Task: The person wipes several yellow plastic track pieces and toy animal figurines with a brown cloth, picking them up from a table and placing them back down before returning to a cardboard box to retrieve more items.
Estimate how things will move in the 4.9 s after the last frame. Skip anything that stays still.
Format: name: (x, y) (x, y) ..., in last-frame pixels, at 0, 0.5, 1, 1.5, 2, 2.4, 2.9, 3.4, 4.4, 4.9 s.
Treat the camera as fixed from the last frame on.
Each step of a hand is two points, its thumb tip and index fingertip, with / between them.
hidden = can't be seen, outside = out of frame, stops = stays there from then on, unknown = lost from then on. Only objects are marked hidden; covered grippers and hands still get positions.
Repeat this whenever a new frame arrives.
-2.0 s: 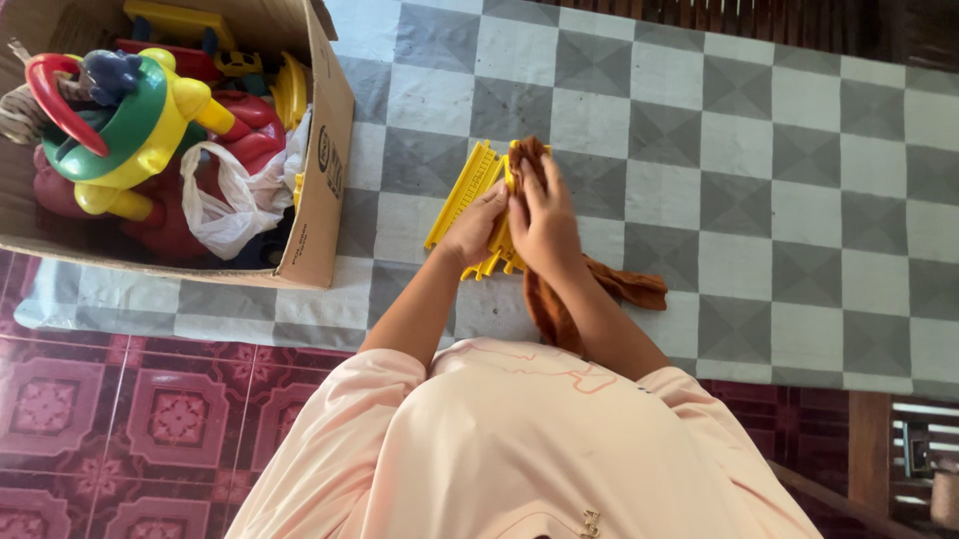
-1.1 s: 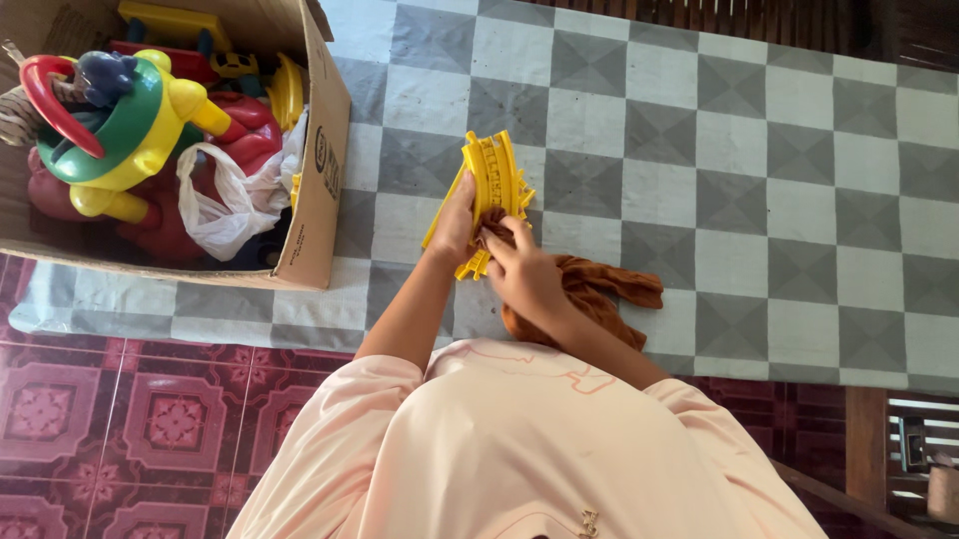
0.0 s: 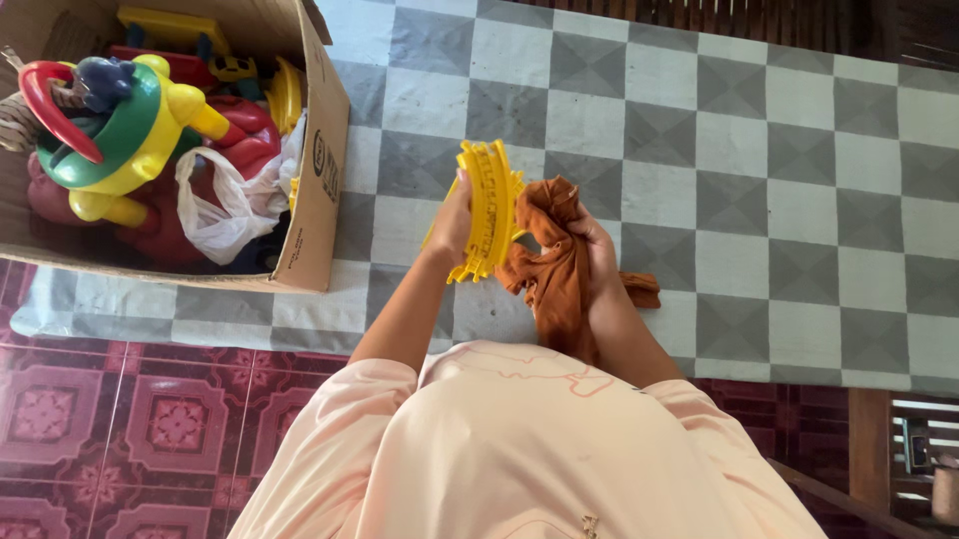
brown cloth: (557, 266) (587, 292) (554, 284) (572, 303) (585, 296) (559, 283) (553, 285) (541, 317) (635, 301) (598, 289)
curved yellow track piece: (485, 210) (499, 204) (508, 217) (507, 202) (510, 206) (516, 221) (504, 224) (491, 228) (479, 224) (479, 224)
left hand: (461, 170)/(504, 177) (476, 175)/(516, 177) (487, 180)/(527, 187) (484, 171)/(524, 179) (496, 178)/(531, 194) (498, 181)/(531, 181) (487, 184)/(524, 192) (473, 187)/(506, 186) (476, 204)/(470, 191) (473, 168)/(472, 166)
right hand: (570, 223)/(549, 188) (513, 239)/(499, 213) (539, 209)/(524, 178) (518, 261)/(507, 256) (517, 244)/(510, 224) (548, 214)/(531, 184) (544, 221)/(527, 190) (514, 262)/(490, 245) (701, 246)/(696, 221) (585, 296)/(600, 254)

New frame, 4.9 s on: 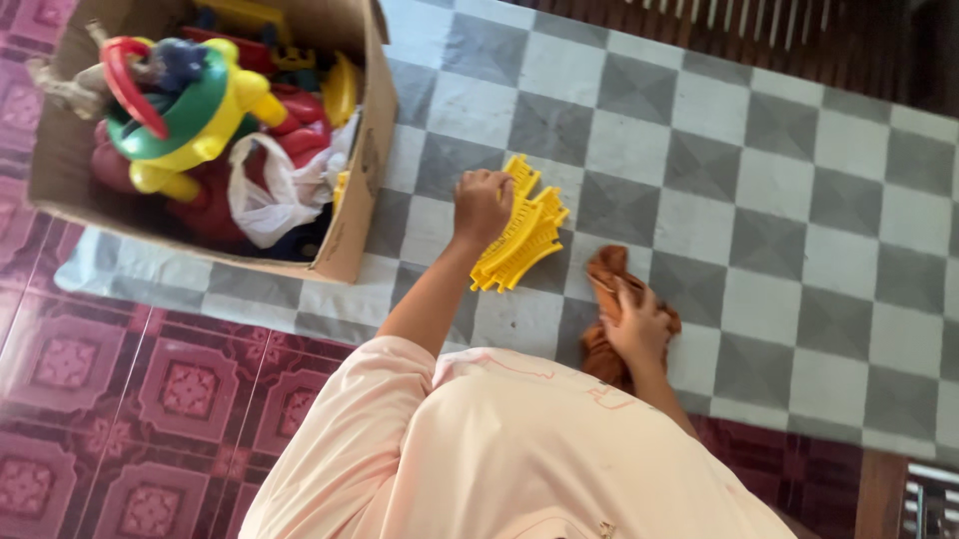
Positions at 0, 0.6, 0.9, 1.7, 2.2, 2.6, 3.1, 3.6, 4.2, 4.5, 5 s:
brown cloth: (617, 314) (643, 348) (634, 340) (628, 336) (620, 278) (597, 316) (588, 304) (591, 306) (593, 308) (582, 324) (566, 312)
curved yellow track piece: (340, 87) (340, 87) (342, 67) (336, 34) (556, 159) (565, 206) (564, 224) (568, 236) (571, 230) (574, 200) (588, 210)
left hand: (511, 180)/(509, 178) (339, 73)/(329, 67) (363, 85)/(347, 91) (342, 22)/(315, 5) (505, 153)/(542, 143) (532, 202)/(559, 193) (533, 216)/(563, 214) (533, 226)/(563, 228) (534, 225)/(562, 217) (548, 223)/(564, 202) (562, 235)/(550, 185)
right hand: (603, 319)/(623, 279) (644, 296)/(662, 294) (620, 304)/(640, 298) (622, 300)/(637, 296) (657, 240)/(651, 215) (560, 249)/(553, 217) (588, 231)/(573, 203) (593, 218)/(592, 203) (598, 233)/(588, 206) (572, 252)/(572, 227) (587, 240)/(573, 231)

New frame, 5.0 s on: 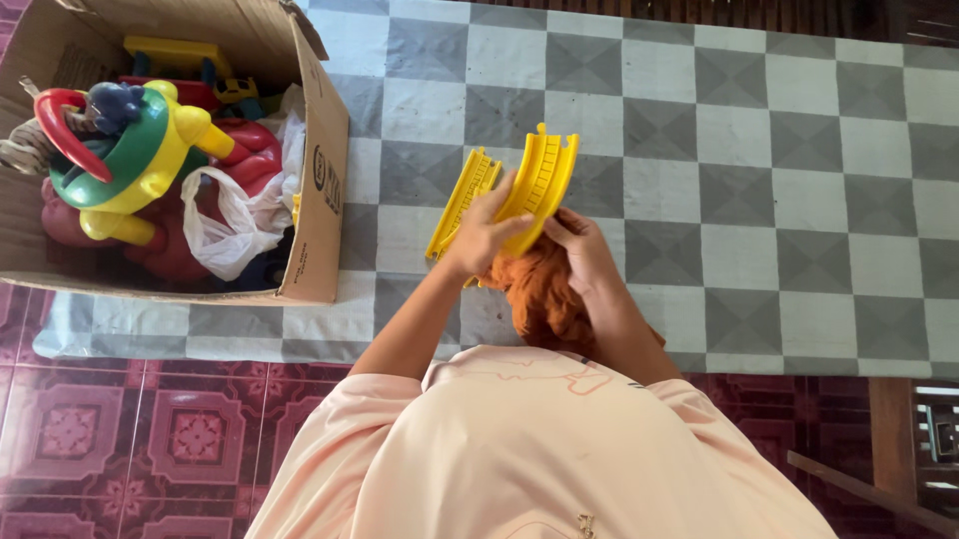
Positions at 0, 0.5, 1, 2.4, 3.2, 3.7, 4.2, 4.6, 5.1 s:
brown cloth: (544, 292) (575, 260) (568, 300) (557, 295) (553, 293) (582, 295) (544, 293) (558, 323) (578, 305)
curved yellow track piece: (539, 187) (510, 233) (503, 216) (511, 248) (507, 241) (513, 220) (513, 214) (506, 209) (515, 211)
left hand: (525, 217)/(506, 170) (479, 188)/(532, 197) (467, 175)/(523, 190) (508, 200)/(537, 217) (503, 191)/(533, 207) (502, 188)/(517, 220) (487, 164)/(538, 176) (474, 156)/(532, 178) (482, 160)/(536, 184)
right hand: (551, 218)/(537, 212) (575, 198)/(577, 184) (510, 264)/(513, 247) (539, 211)/(536, 178) (545, 213)/(549, 178) (523, 248)/(528, 218) (544, 221)/(548, 192) (513, 267)/(516, 246) (509, 283)/(505, 266)

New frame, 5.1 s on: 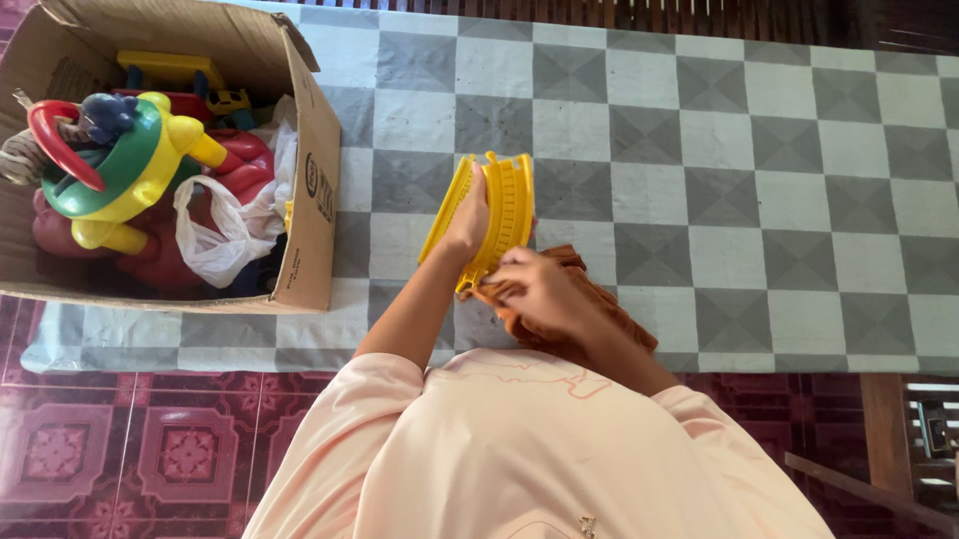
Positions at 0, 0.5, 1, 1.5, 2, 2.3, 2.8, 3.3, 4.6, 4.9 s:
brown cloth: (572, 302) (548, 306) (574, 302) (583, 302) (545, 299) (568, 304) (571, 293) (584, 297) (621, 288) (626, 292)
curved yellow track piece: (506, 213) (513, 221) (504, 201) (518, 237) (495, 210) (504, 212) (492, 202) (482, 263) stops
left hand: (472, 164)/(526, 186) (495, 175)/(507, 201) (475, 193)/(514, 172) (504, 199)/(534, 205) (466, 179)/(515, 182) (478, 181)/(519, 184) (458, 180)/(504, 184) (477, 192)/(451, 172) (343, 124)/(324, 115) (168, 148)/(136, 164)
right hand: (504, 283)/(499, 266) (536, 207)/(528, 194) (515, 243)/(516, 219) (516, 216)/(518, 194) (531, 240)/(530, 228) (517, 234)/(519, 210) (500, 246)/(498, 216) (626, 253)/(618, 246) (552, 288)/(546, 280) (554, 294)/(550, 291)

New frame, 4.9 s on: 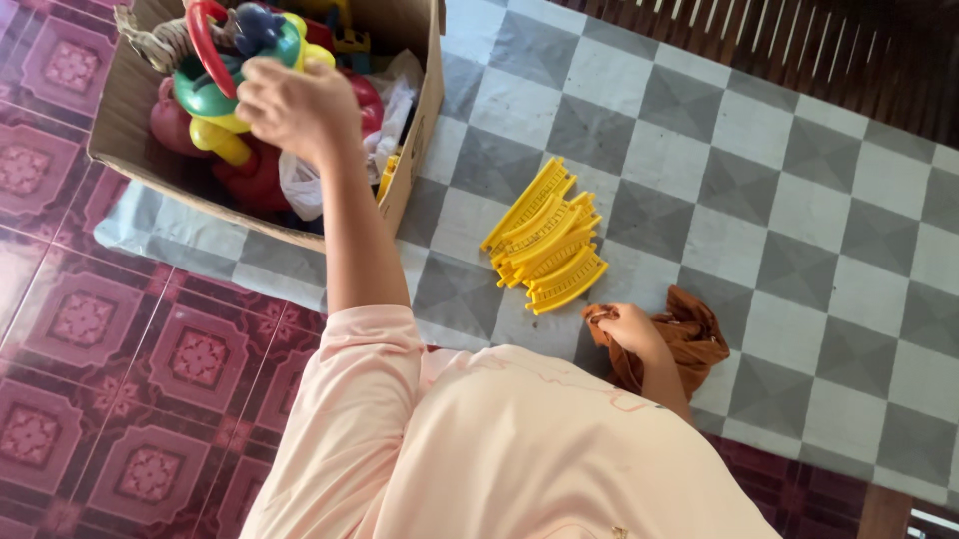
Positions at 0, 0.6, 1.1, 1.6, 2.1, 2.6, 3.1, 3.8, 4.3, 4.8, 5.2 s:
brown cloth: (671, 341) (673, 344) (670, 344) (672, 342) (670, 334) (671, 335) (671, 338) (673, 340) (653, 296) (646, 323) (634, 325)
striped white tiger figurine: (157, 43) (157, 43) (155, 26) (150, 20) (157, 34) (163, 62) (152, 90) (256, 62) (566, 177) (622, 215) (617, 208)
left hand: (305, 61)/(271, 66) (207, 70)/(227, 126) (144, 6)/(156, 38) (109, 1)/(95, 17) (121, 25)/(125, 53) (112, 46)/(153, 66) (182, 92)/(134, 118) (273, 83)/(250, 96) (528, 166)/(530, 165) (582, 204)/(586, 214) (599, 210)/(590, 211)
right hand: (598, 320)/(594, 315) (599, 323)/(594, 316) (598, 328)/(592, 319) (598, 324)/(599, 317) (603, 322)/(606, 318) (601, 319)/(605, 316) (603, 321)/(606, 314) (606, 320)/(605, 315) (681, 265)/(675, 248) (607, 255)/(612, 227) (626, 232)/(628, 205)

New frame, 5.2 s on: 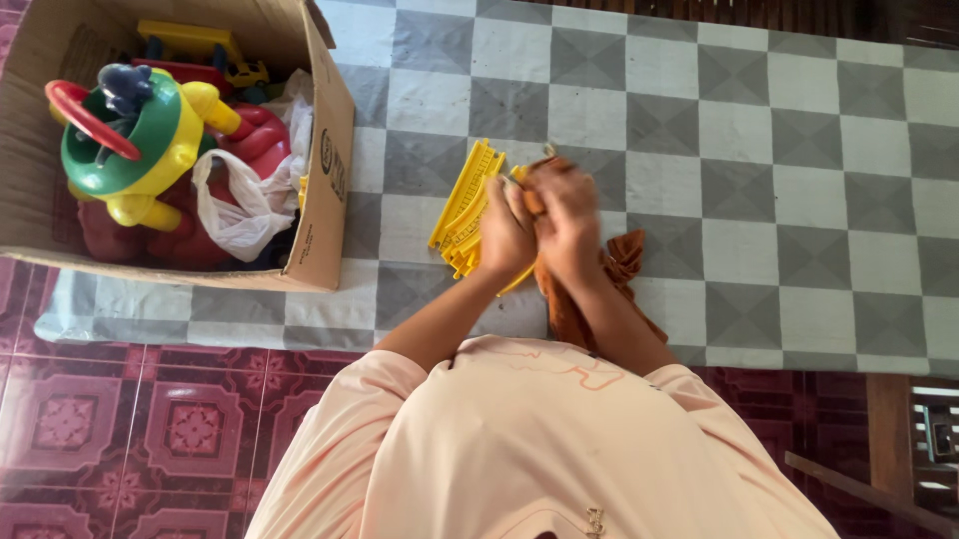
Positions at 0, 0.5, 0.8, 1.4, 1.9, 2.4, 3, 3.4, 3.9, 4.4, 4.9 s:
brown cloth: (584, 287) (575, 286) (568, 276) (569, 267) (574, 280) (580, 291) (577, 286) (586, 286) (569, 286) (580, 281) (589, 287)
striped white tiger figurine: (539, 180) (540, 208) (532, 210) (531, 193) (544, 200) (546, 185) (526, 185) (521, 176) (534, 168) (504, 156) (522, 172)
left hand: (522, 186)/(516, 189) (533, 215)/(518, 200) (530, 215)/(517, 196) (508, 198)/(499, 185) (536, 210)/(506, 173) (550, 204)/(531, 212) (514, 189)/(539, 205) (505, 183)/(537, 189) (534, 187)/(540, 183) (514, 178)/(521, 183) (510, 193)/(525, 202)
right hand: (553, 200)/(544, 174) (561, 185)/(564, 165) (574, 176)/(569, 166) (607, 167)/(574, 174) (570, 163)/(580, 181) (584, 178)/(566, 169) (558, 198)/(561, 193) (526, 207)/(530, 197) (556, 195)/(540, 189) (526, 218)/(537, 198) (525, 223)/(525, 194)

